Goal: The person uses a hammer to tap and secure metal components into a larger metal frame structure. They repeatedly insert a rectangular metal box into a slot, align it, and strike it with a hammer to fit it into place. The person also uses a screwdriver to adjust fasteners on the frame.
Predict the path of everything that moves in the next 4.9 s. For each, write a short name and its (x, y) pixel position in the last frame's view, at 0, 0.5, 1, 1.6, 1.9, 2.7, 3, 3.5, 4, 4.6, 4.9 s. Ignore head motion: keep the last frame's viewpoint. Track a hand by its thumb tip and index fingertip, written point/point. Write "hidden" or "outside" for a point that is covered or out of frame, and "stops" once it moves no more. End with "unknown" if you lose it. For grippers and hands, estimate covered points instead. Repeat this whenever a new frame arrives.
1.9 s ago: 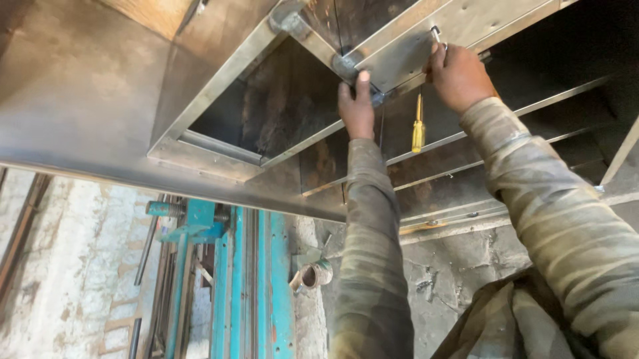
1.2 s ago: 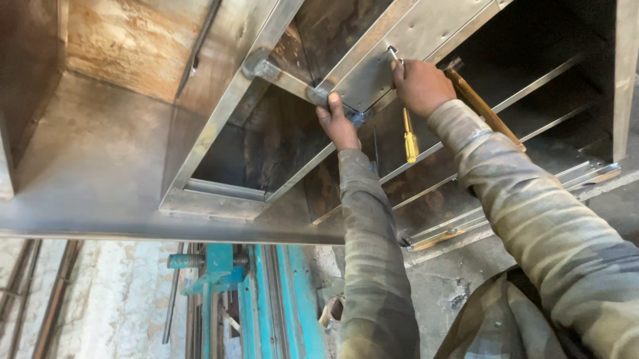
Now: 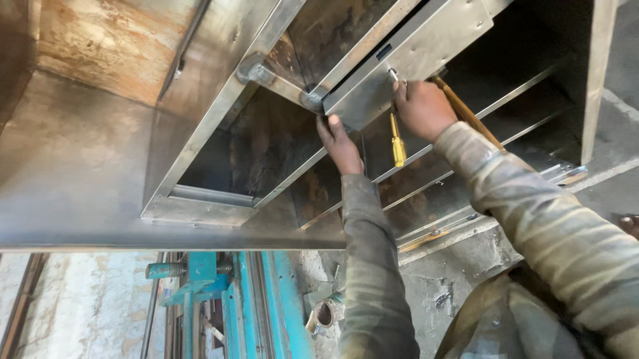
steel drawer: (404, 60) (435, 104) (439, 111) (440, 107) (438, 107) (443, 107) (444, 107) (437, 101) (420, 84) stops
bunch of keys: (395, 77) (437, 148) (450, 173) stops
left hand: (333, 116)/(321, 111) (355, 179)/(358, 159) (357, 191)/(369, 171) (355, 191)/(373, 165) (354, 191)/(373, 165) (357, 193)/(371, 167) (361, 194)/(368, 171) (356, 188)/(366, 165) (346, 155)/(358, 139) (346, 152)/(335, 141) (348, 148)/(327, 141)
right hand: (395, 82)/(402, 100) (435, 157)/(444, 176) outside (497, 33)/(504, 19) (502, 31)/(501, 21) (507, 32)/(502, 14) (506, 32)/(502, 17) (496, 17)/(498, 22) (528, 100)/(523, 81) (454, 114)/(446, 104) (449, 129)/(442, 114)

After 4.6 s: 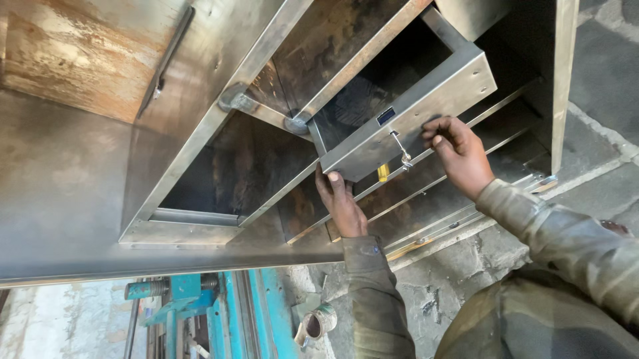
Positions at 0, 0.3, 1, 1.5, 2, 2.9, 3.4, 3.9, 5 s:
steel drawer: (401, 110) (401, 109) (384, 79) (378, 74) stops
bunch of keys: (404, 156) (404, 156) (404, 156) (404, 156) (370, 88) (368, 85) (370, 88) (371, 89) (377, 100)
left hand: (331, 177)/(319, 163) (333, 173)/(312, 164) (320, 137)/(296, 127) (316, 124)/(307, 118) (316, 123)/(297, 125) (318, 126)/(302, 121) (317, 126)/(299, 123) (319, 126)/(301, 123) (320, 128)/(301, 129)
right hand: (435, 138)/(427, 129) (430, 154)/(423, 140) (397, 108)/(393, 92) (390, 96)/(388, 80) (372, 97)/(374, 105) (371, 95)/(375, 107) (371, 93)/(375, 106) (370, 97)/(373, 111) (387, 107)/(389, 97)

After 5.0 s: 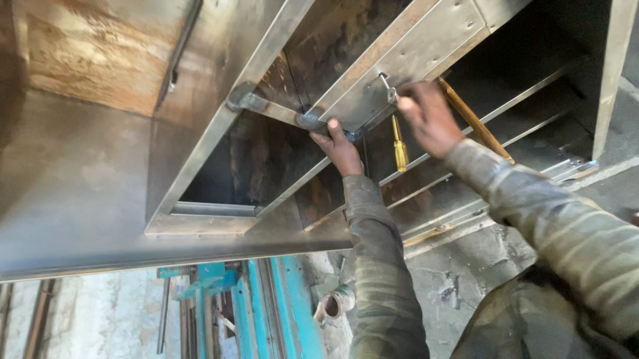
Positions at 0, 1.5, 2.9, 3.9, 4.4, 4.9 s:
steel drawer: (399, 66) (399, 66) (399, 66) (396, 64) (403, 87) (413, 106)
bunch of keys: (390, 92) (390, 92) (390, 92) (392, 98) (397, 109) (417, 140)
wooden-handled ball-peen hammer: (472, 120) (539, 203) (633, 200) (599, 200) outside (535, 7)
left hand: (334, 123)/(314, 123) (341, 123)/(327, 120) (356, 130)/(352, 128) (387, 85)/(401, 88) (400, 109)/(414, 109) (412, 142)/(429, 140)
right hand: (405, 102)/(408, 90) (557, 227)/(559, 212) outside (623, 234)/(612, 207) (588, 42)/outside (596, 29)/outside

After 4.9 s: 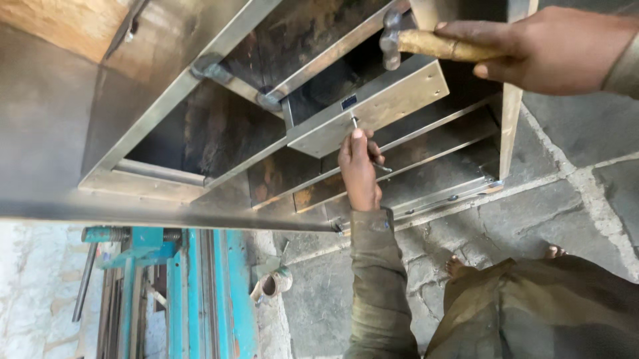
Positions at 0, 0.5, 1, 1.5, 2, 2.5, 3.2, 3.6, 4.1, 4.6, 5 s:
steel drawer: (361, 104) (367, 105) (367, 105) (369, 104) (363, 102) (363, 105) (364, 106) (363, 106) (364, 107) (362, 87) (357, 83)
bunch of keys: (359, 132) (370, 146) stops
wooden-handled ball-peen hammer: (441, 47) (462, 49) (475, 56) (479, 54) (474, 52) (466, 54) (463, 57) (461, 58) (457, 59) (490, 111) (482, 168)
left hand: (356, 133)/(369, 134) (349, 149)/(375, 145) (348, 146)/(366, 136) (346, 143)/(374, 129) (357, 133)/(389, 110) (358, 129)/(383, 108) (359, 127)/(385, 110) (359, 126)/(383, 110) (358, 128)/(384, 112) (356, 110)/(363, 104) (351, 100)/(363, 95)
right hand: (483, 71)/(448, 25) (501, 87)/(476, 32) (497, 99)/(504, 45) (494, 98)/(499, 27) (502, 87)/(477, 33) (500, 89)/(474, 45) (498, 88)/(468, 50) (500, 90)/(473, 55) (494, 92)/(469, 53) (497, 145)/(503, 103) (495, 197)/(496, 160)

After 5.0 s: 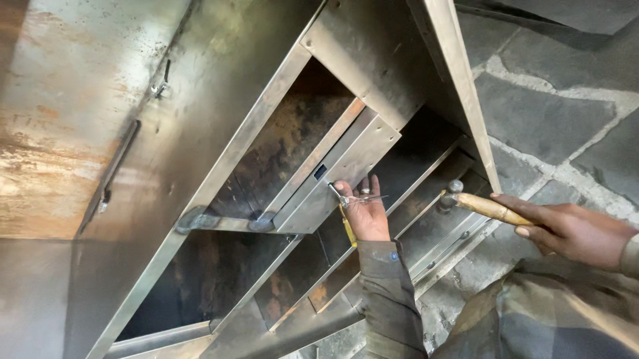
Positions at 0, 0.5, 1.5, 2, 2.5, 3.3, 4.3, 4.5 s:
steel drawer: (335, 172) (334, 172) (332, 172) (330, 171) (330, 169) (334, 167) (351, 189) (351, 189)
bunch of keys: (346, 198) (346, 198) (340, 198) (337, 198) (338, 196) (326, 184) (377, 237) (378, 240)
wooden-handled ball-peen hammer: (491, 208) (492, 207) (476, 203) (473, 202) (475, 208) (483, 241) (482, 136) (478, 136)
left hand: (337, 188)/(345, 179) (338, 192)/(347, 174) (330, 188)/(340, 184) (330, 190)/(337, 191) (318, 199)/(337, 189) (328, 180)/(337, 188) (340, 210)/(356, 217) (339, 211)/(357, 219)
right hand: (522, 234)/(499, 196) (522, 233)/(505, 197) (503, 227)/(485, 193) (496, 224)/(478, 190) (501, 230)/(482, 195) (511, 270)/(499, 233) (489, 147)/(468, 105) (481, 145)/(459, 106)

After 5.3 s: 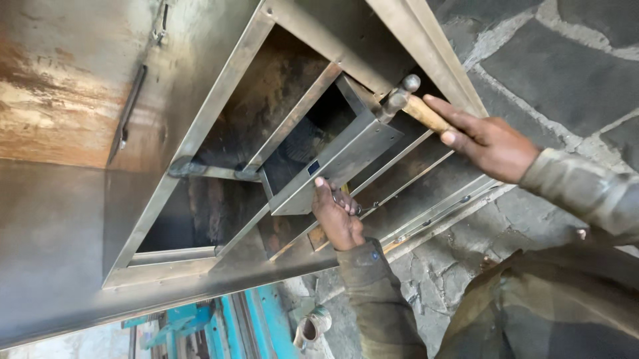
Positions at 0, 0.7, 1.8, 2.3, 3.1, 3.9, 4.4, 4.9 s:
steel drawer: (327, 158) (331, 157) (332, 160) (326, 136) (324, 123) (300, 151) stops
bunch of keys: (345, 202) (344, 203) (346, 203) (331, 175) (328, 159) (316, 156) stops
wooden-handled ball-peen hammer: (431, 118) (409, 96) (372, 123) (446, 171) (455, 201) (396, 171) (380, 144) hidden
left hand: (315, 179)/(331, 187) (317, 179)/(333, 188) (317, 183)/(334, 190) (304, 152)/(319, 161) (297, 138)/(312, 143) (313, 208)/(317, 200) (392, 336)/(393, 333) (376, 330)/(377, 328)
right hand: (438, 138)/(427, 97) (444, 109)/(409, 82) (411, 129)/(368, 113) (461, 191)/(453, 156) (465, 219)/(457, 191) (416, 191)/(395, 158) (386, 147)/(392, 134) (391, 146)/(395, 140)

